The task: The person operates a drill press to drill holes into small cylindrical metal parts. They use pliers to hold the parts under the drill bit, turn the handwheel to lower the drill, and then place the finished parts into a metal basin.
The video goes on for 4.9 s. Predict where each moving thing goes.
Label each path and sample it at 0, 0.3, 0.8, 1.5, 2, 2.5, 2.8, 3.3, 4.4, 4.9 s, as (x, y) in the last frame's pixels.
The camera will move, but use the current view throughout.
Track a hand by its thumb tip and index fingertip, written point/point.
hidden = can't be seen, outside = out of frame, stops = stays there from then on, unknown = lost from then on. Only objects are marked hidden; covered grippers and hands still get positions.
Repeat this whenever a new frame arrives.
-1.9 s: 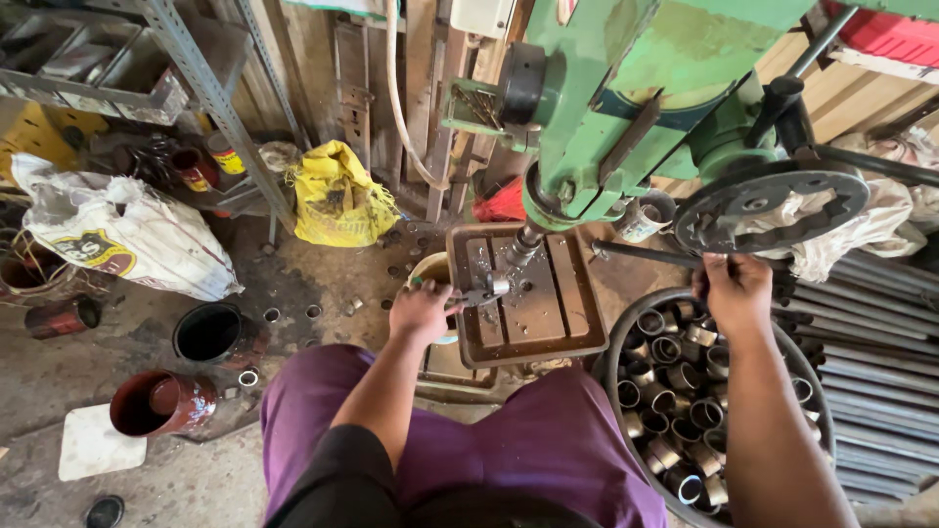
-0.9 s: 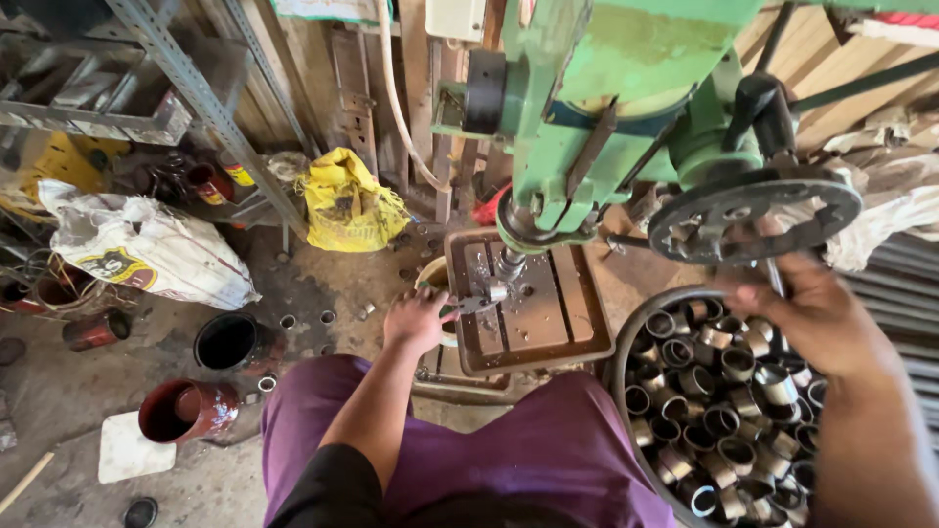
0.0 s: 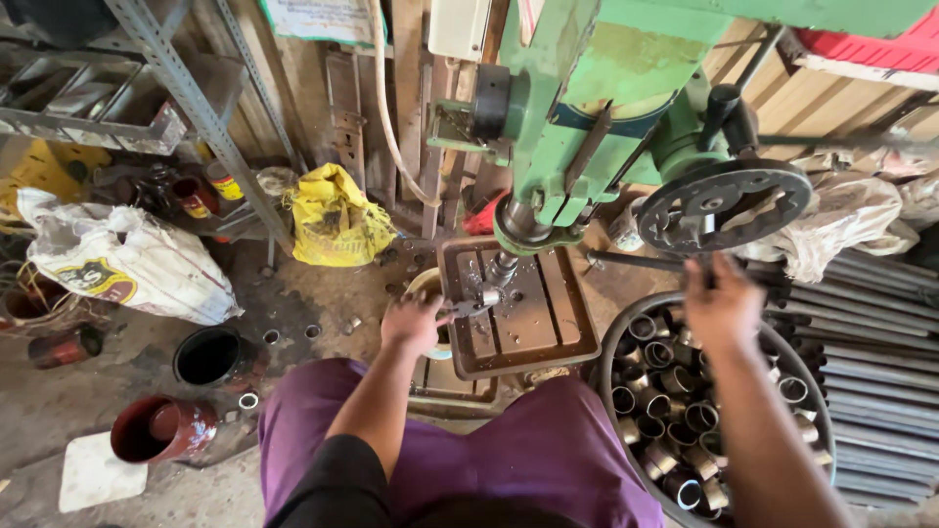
metal pliers: (461, 309) (458, 309) (449, 310) (343, 322) (457, 324) (510, 353) (510, 354) (512, 357) (463, 310) (462, 310)
black handwheel with feed handles: (723, 207) (718, 206) (708, 202) (728, 201) (728, 201) (728, 201) (728, 201) (728, 201) (740, 217) (736, 216)
small metal sleeve: hidden hidden hidden hidden (621, 348) (547, 339) (541, 341) (543, 338) (491, 295) (490, 295)
left hand: (448, 317)/(433, 303) (448, 318)/(434, 303) (436, 322)/(429, 298) (363, 335)/(336, 319) (444, 347)/(455, 330) (468, 370)/(488, 357) (463, 379)/(486, 362) (464, 380)/(477, 367) (453, 320)/(439, 303) (455, 320)/(439, 305)
right hand: (692, 266)/(707, 246) (812, 287)/(789, 263) (835, 286)/outside (669, 383)/(680, 373) (637, 346)/(633, 340) (556, 359)/(549, 325) (554, 362)/(543, 331) (556, 361)/(546, 333) (762, 272)/(758, 287) (738, 274)/(733, 288)

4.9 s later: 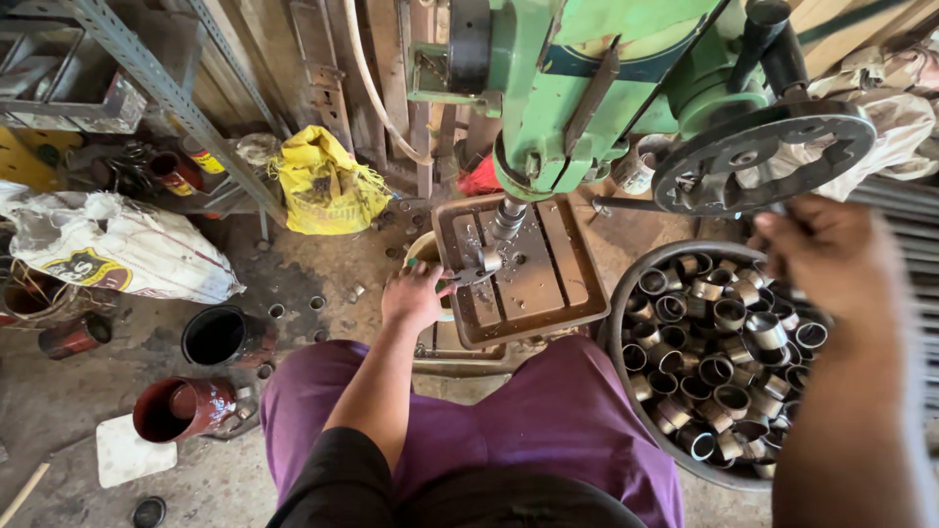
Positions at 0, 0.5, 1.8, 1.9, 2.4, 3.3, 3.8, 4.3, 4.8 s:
black handwheel with feed handles: (763, 160) (759, 157) (753, 151) (752, 152) (757, 160) (749, 159) (760, 152) (769, 145) (766, 140)
small metal sleeve: (490, 260) (489, 257) (486, 256) (488, 257) (488, 260) (486, 261) (491, 260) (497, 248) (486, 238)
right hand: (758, 222)/(752, 237) (731, 216)/(728, 217) (712, 205)/(708, 210) (698, 200)/(694, 207) outside (733, 213)/(745, 206) (717, 208)/(725, 217) (898, 234)/outside (919, 290)/outside

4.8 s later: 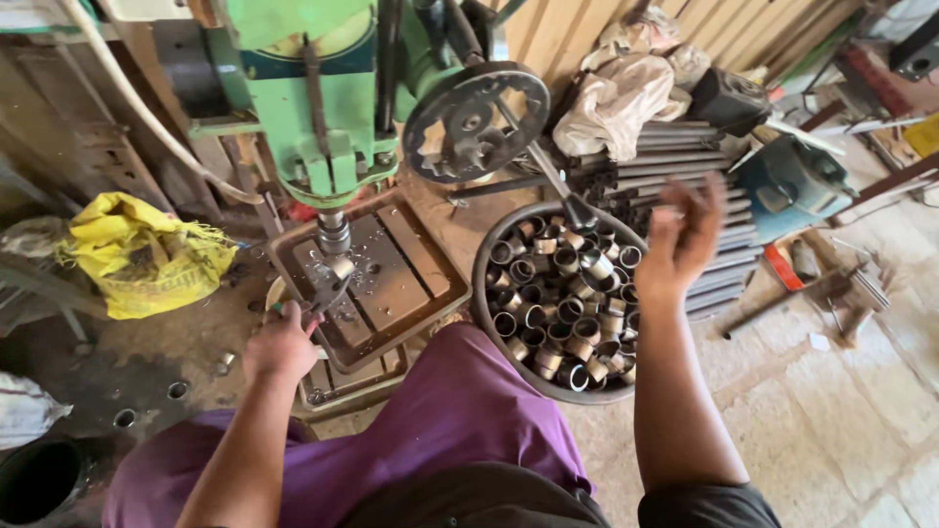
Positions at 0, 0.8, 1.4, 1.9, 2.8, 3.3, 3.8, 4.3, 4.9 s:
metal pliers: (326, 298) (248, 330) (304, 338) (420, 342) (407, 345) (335, 315) (331, 309) stops
black handwheel with feed handles: (475, 123) (475, 123) (475, 123) (475, 123) (475, 123) (475, 123) (500, 142) (479, 144) (491, 143)
small metal sleeve: (340, 268) (267, 293) hidden hidden hidden hidden hidden hidden hidden
small metal sleeve: hidden hidden (480, 296) (449, 299) (433, 308) (358, 292) (354, 287) stops
left hand: (317, 319)/(292, 314) (247, 355)/(235, 346) (315, 347)/(309, 329) (387, 394)/(395, 380) (381, 382)/(386, 358) (315, 334)/(308, 316) (321, 325)/(305, 313) stops
right hand: (657, 215)/(703, 184) (581, 317)/(585, 313) (491, 274)/(478, 279) (460, 293)/(444, 279) (440, 330)/(433, 287) (615, 194)/(599, 182) (589, 178)/(588, 183) (564, 179)/(561, 178) (529, 201)/(530, 203)

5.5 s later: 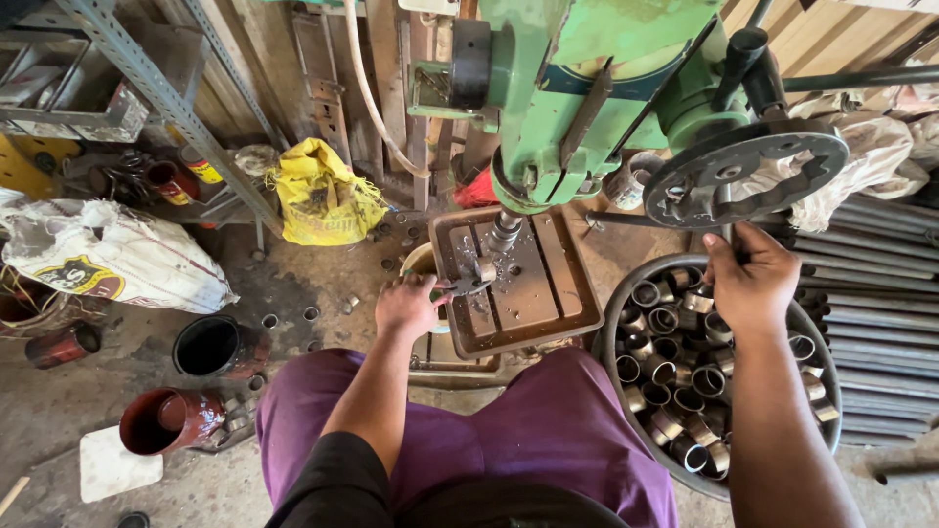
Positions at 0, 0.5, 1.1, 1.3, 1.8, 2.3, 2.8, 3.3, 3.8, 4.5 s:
metal pliers: (461, 287) (459, 287) (459, 289) (459, 289) (461, 287) (459, 288) (462, 285) (466, 277) (434, 274) (343, 309)
small metal sleeve: (486, 270) (485, 271) (484, 273) (484, 273) (486, 271) (485, 272) (488, 268) (491, 251) (454, 246) hidden
left hand: (449, 298)/(430, 286) (449, 296)/(432, 287) (449, 300)/(433, 289) (448, 300)/(434, 288) (449, 300)/(433, 283) (448, 298)/(432, 284) (448, 297)/(433, 288) (447, 293)/(436, 273) (414, 308)/(409, 283) (353, 314)/(320, 301)
right hand: (710, 237)/(710, 233) (703, 234)/(703, 233) (837, 94)/(772, 72) (883, 4)/(760, 21) (801, 196)/(778, 176) (734, 243)/(740, 222) (732, 239)/(735, 228) (909, 257)/outside (781, 351)/(796, 334) (721, 324)/(731, 327)

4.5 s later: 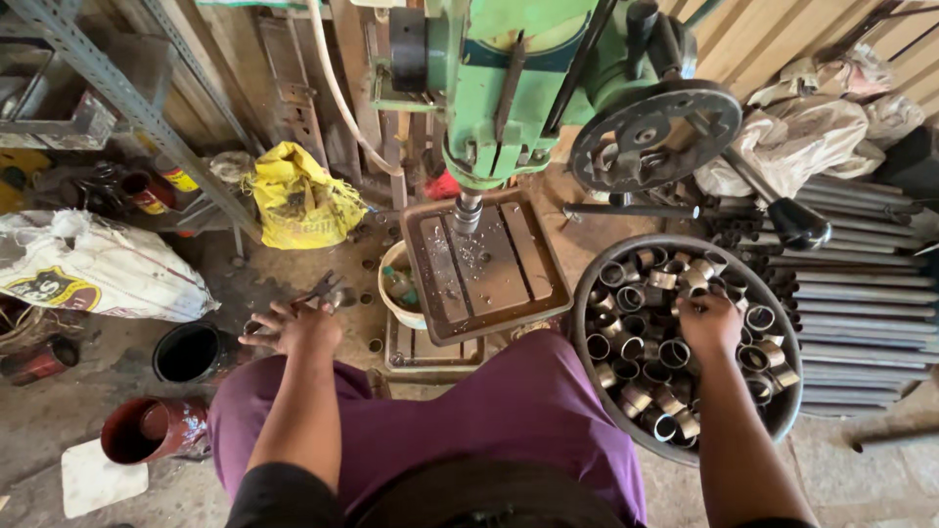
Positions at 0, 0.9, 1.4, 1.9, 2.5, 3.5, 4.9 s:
metal pliers: (315, 302) (486, 314) (506, 322) (493, 317) (430, 280) stops
small metal sleeve: (695, 304) (535, 296) (545, 285) (526, 292) (454, 261) stops
left hand: (325, 307)/(293, 295) (452, 323)/(449, 301) (474, 369)/(480, 357) (473, 360)/(479, 349) (421, 291)/(405, 283) stops
right hand: (681, 299)/(691, 302) (554, 286)/(536, 290) (566, 291)/(535, 277) (543, 296)/(514, 282) (825, 201)/(776, 208) (705, 208)/(702, 198) (646, 210)/(651, 200)

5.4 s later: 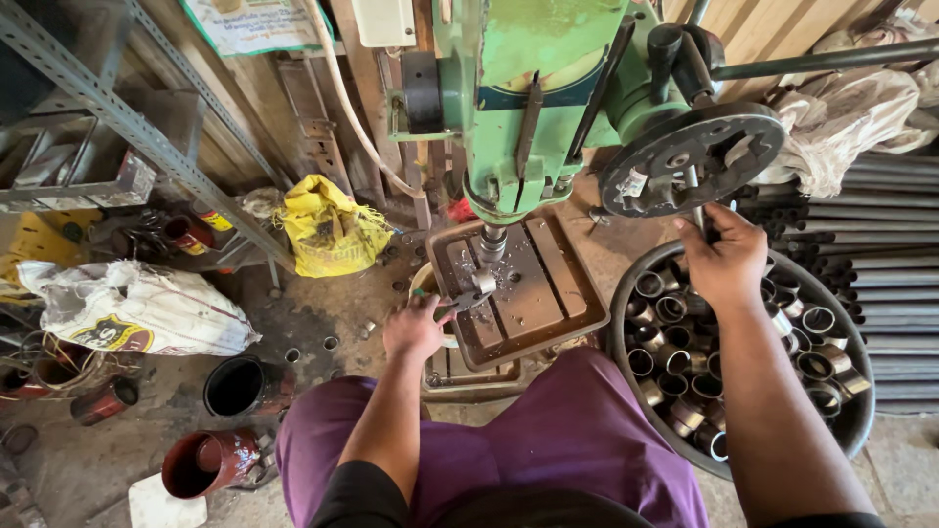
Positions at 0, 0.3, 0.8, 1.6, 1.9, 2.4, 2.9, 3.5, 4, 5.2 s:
metal pliers: (462, 301) (462, 300) (460, 301) (460, 304) (458, 303) (460, 304) (461, 304) (460, 302) (464, 302) (341, 331)
black handwheel with feed handles: (691, 161) (691, 159) (701, 163) (706, 176) (697, 172) (699, 164) (708, 160) (700, 158) (687, 148) (658, 149)
left hand: (451, 311)/(436, 306) (449, 312)/(435, 306) (445, 316)/(434, 308) (449, 313)/(435, 302) (445, 312)/(435, 305) (448, 316)/(435, 306) (449, 316)/(437, 311) (449, 314)/(436, 309) (450, 315)/(439, 307) (357, 339)/(330, 329)
right hand: (679, 221)/(683, 206) (679, 216)/(681, 219) (689, 206)/(682, 229) (782, 55)/(727, 38) (705, 234)/(713, 191) (709, 219)/(720, 203) (720, 218)/(727, 211) (689, 216)/(695, 204) (816, 199)/(885, 160) (703, 272)/(708, 266)

